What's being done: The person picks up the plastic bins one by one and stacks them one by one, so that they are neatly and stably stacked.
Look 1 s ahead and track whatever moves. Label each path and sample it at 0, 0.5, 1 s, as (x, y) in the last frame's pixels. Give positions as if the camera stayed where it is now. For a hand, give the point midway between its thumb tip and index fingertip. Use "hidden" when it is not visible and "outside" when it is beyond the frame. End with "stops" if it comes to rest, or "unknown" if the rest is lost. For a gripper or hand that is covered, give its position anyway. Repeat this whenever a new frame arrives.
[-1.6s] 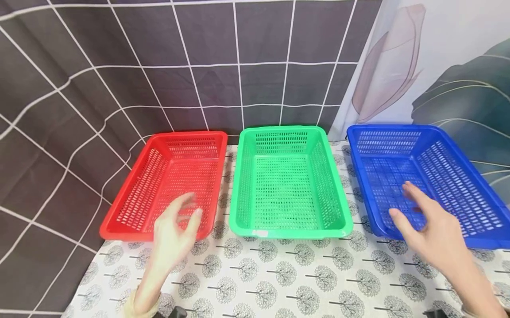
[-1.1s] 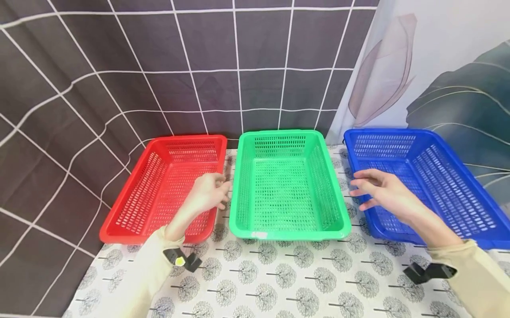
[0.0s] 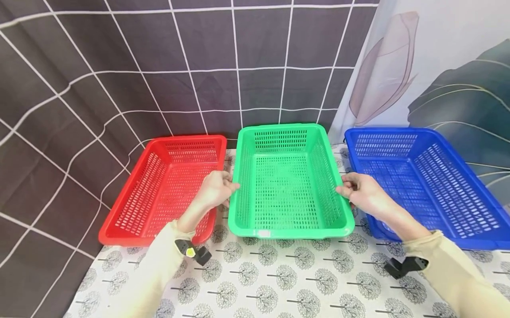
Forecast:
green plastic basket: (285, 183) (282, 176) (271, 169)
left hand: (238, 182) (231, 173) (218, 167)
right hand: (342, 186) (344, 177) (337, 171)

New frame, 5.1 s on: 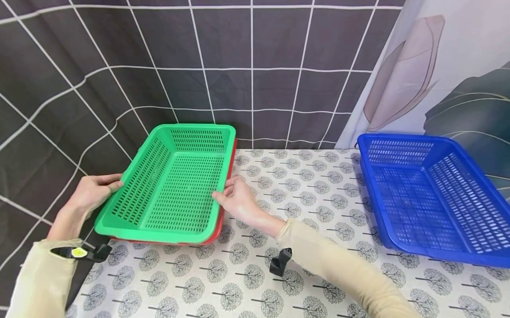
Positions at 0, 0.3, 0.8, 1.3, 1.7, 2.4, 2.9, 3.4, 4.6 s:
green plastic basket: (177, 185) (179, 187) (180, 188) (180, 188) (181, 189) (180, 189) (181, 188) (182, 188) (220, 191)
left hand: (124, 179) (127, 181) (129, 184) (129, 184) (129, 186) (136, 186) (137, 187) (137, 188) (170, 190)
right hand: (221, 191) (222, 192) (223, 194) (223, 194) (224, 195) (230, 189) (225, 191) (228, 190) (275, 191)

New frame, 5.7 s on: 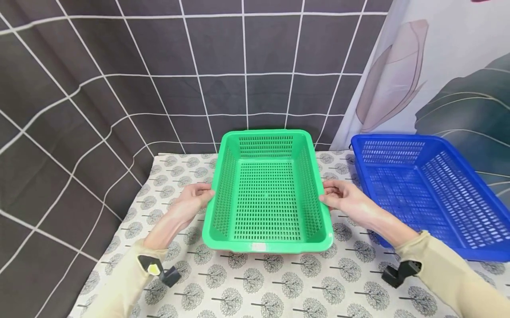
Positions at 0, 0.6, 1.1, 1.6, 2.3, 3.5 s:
green plastic basket: (267, 193) (279, 190) stops
red plastic basket: hidden (278, 247) (278, 245) (278, 245) (279, 245) (313, 247)
left hand: (216, 190) (229, 187) (230, 186) (230, 187) (229, 182) (351, 182)
right hand: (323, 194) (334, 192) (334, 190) (333, 190) (338, 187) (406, 177)

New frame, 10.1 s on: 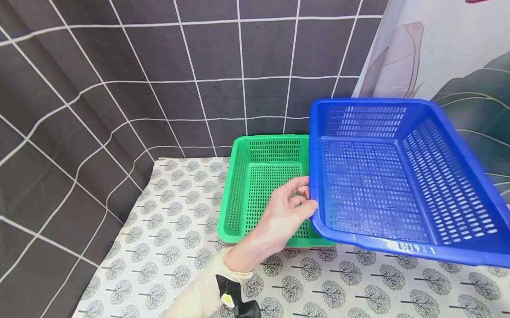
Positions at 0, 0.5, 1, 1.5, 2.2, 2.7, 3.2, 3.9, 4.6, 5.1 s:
blue plastic basket: (389, 179) (376, 179) (355, 175) (332, 172) (303, 171) (294, 174) (288, 177) (285, 181) (283, 186) (282, 189)
left hand: (322, 194) (306, 193) (285, 191) (262, 190) (235, 189) (226, 192) (223, 194) (223, 198) (225, 202) (226, 206)

